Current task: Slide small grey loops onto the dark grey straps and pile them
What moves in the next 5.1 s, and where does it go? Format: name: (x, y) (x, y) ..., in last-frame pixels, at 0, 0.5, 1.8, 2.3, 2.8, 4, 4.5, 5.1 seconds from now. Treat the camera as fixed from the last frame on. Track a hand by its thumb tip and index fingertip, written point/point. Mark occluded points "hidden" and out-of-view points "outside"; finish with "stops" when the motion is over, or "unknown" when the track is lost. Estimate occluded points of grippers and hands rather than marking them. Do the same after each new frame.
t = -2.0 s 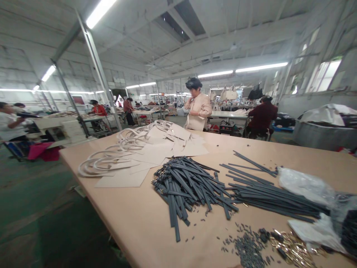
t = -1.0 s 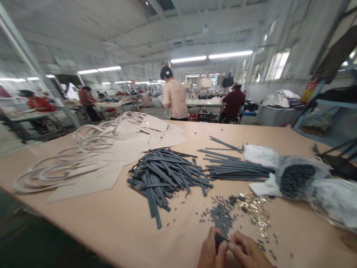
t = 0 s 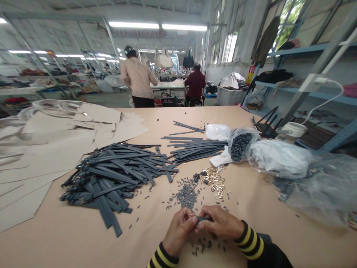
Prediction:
dark grey strap with gold clasp: (223, 226) (223, 208) (214, 197) (215, 198) (215, 200) (218, 205) (219, 207) (220, 203)
left hand: (197, 218)/(192, 221) (198, 212)/(195, 219) (195, 211)/(191, 217) (194, 211)/(192, 217) (194, 212)/(192, 217) stops
right hand: (201, 223)/(202, 225) (202, 208)/(203, 209) (201, 210)/(203, 213) (202, 209)/(204, 213) (202, 211)/(204, 215) (200, 216)/(201, 214) (199, 218)/(196, 214) (202, 216)/(203, 219)

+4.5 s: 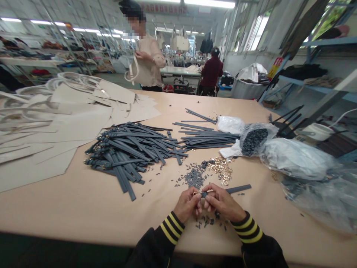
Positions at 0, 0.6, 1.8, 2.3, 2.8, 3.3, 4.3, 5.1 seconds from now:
dark grey strap with gold clasp: (226, 191) (227, 188) (219, 195) (217, 202) (213, 203) (210, 205) hidden hidden
left hand: (201, 194)/(200, 199) (201, 194)/(202, 199) (200, 192)/(198, 197) (203, 196)/(201, 200) (203, 197)/(202, 202) (202, 200)/(204, 203) (163, 167)/(164, 166) (170, 169)/(172, 171)
right hand: (206, 198)/(203, 194) (208, 197)/(209, 200) (223, 191)/(222, 187) (209, 202)/(209, 208) (208, 201)/(213, 207) (205, 203)/(210, 209) (207, 149)/(206, 149) (204, 154)/(205, 156)

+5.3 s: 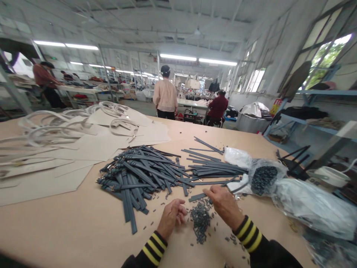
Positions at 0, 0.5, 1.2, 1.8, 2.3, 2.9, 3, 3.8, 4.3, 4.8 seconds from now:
dark grey strap: (216, 193) (234, 246) (260, 223) (249, 235) (243, 238) (244, 237) (242, 237) (243, 243) stops
left hand: (181, 199)/(185, 205) (194, 217)/(194, 223) (197, 218)/(198, 223) (211, 231)/(209, 241) (208, 229)/(205, 238) (208, 229)/(205, 237) (208, 230)/(206, 238) (211, 231)/(207, 233) (211, 231)/(207, 242) (210, 231)/(208, 240)
right hand: (211, 196)/(205, 194) (214, 239)/(211, 230) (260, 208)/(250, 206) (255, 224)/(244, 217) (235, 241)/(231, 235) (222, 240)/(218, 234) (221, 240)/(217, 234) (219, 238)/(215, 235) (214, 230)/(218, 241) (210, 233)/(215, 239)

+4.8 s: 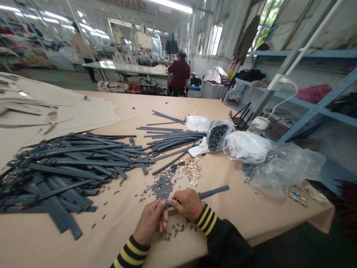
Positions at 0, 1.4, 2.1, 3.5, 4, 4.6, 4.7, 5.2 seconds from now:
dark grey strap: (199, 197) (204, 201) (210, 199) (207, 202) (209, 204) (209, 210) stops
gold metal clasp: hidden hidden (178, 178) (170, 191) (166, 200) (167, 201) (168, 202) (172, 200)
left hand: (168, 201)/(167, 209) (156, 190)/(162, 183) (177, 178)/(177, 180) (171, 193)/(171, 193) (171, 198)/(168, 198) (168, 200)/(167, 202) (170, 201)/(167, 202) (172, 200)/(171, 202)
right hand: (169, 202)/(175, 203) (178, 190)/(180, 194) (184, 178)/(186, 182) (177, 189)/(179, 197) (180, 198)/(182, 205) (178, 199)/(180, 208) (178, 201)/(182, 209) (172, 203)/(172, 201)

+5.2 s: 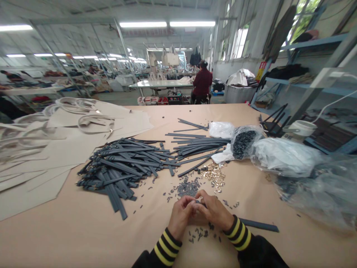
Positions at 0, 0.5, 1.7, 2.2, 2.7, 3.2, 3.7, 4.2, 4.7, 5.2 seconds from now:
dark grey strap: (234, 218) (231, 213) (231, 207) (230, 217) (231, 219) (232, 223) (233, 225) (231, 226) stops
gold metal clasp: (196, 201) (189, 197) (199, 194) (196, 205) (196, 201) (198, 202) (194, 202) (190, 201) stops
left hand: (197, 201)/(195, 203) (191, 194)/(189, 196) (203, 191)/(201, 198) (198, 206)/(199, 212) (197, 201)/(196, 208) (199, 201)/(198, 209) (195, 200)/(193, 207) (191, 197)/(189, 207) (190, 196)/(189, 207) (189, 198)/(187, 210)
right hand: (196, 204)/(196, 202) (207, 204)/(206, 205) (202, 191)/(205, 196) (203, 207)/(205, 212) (201, 202)/(205, 208) (201, 203)/(203, 210) (203, 200)/(204, 203) (204, 208)/(203, 208) (208, 208)/(206, 209) (207, 210)/(205, 211)

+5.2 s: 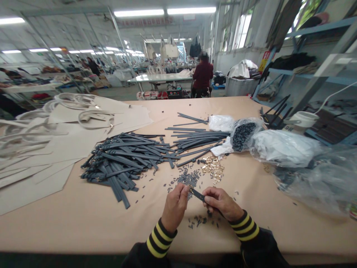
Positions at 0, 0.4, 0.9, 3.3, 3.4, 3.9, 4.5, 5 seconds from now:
dark grey strap: (228, 214) (229, 215) (224, 213) (196, 205) (203, 203) (218, 195) (209, 185) (213, 184)
small grey loop: hidden hidden hidden hidden hidden hidden (201, 160) (205, 174)
left hand: (188, 188)/(186, 199) (194, 190)/(191, 199) (200, 194)/(199, 201) (186, 199)/(187, 205) (189, 196)/(187, 203) (194, 191)/(191, 197) (192, 188)/(191, 194) (190, 187)/(189, 194)
right hand: (205, 198)/(203, 200) (206, 200)/(204, 202) (200, 199)/(199, 196) (193, 207)/(194, 210) (192, 212)/(195, 212) (198, 193)/(198, 197) (204, 160)/(203, 161) (206, 174)/(203, 173)

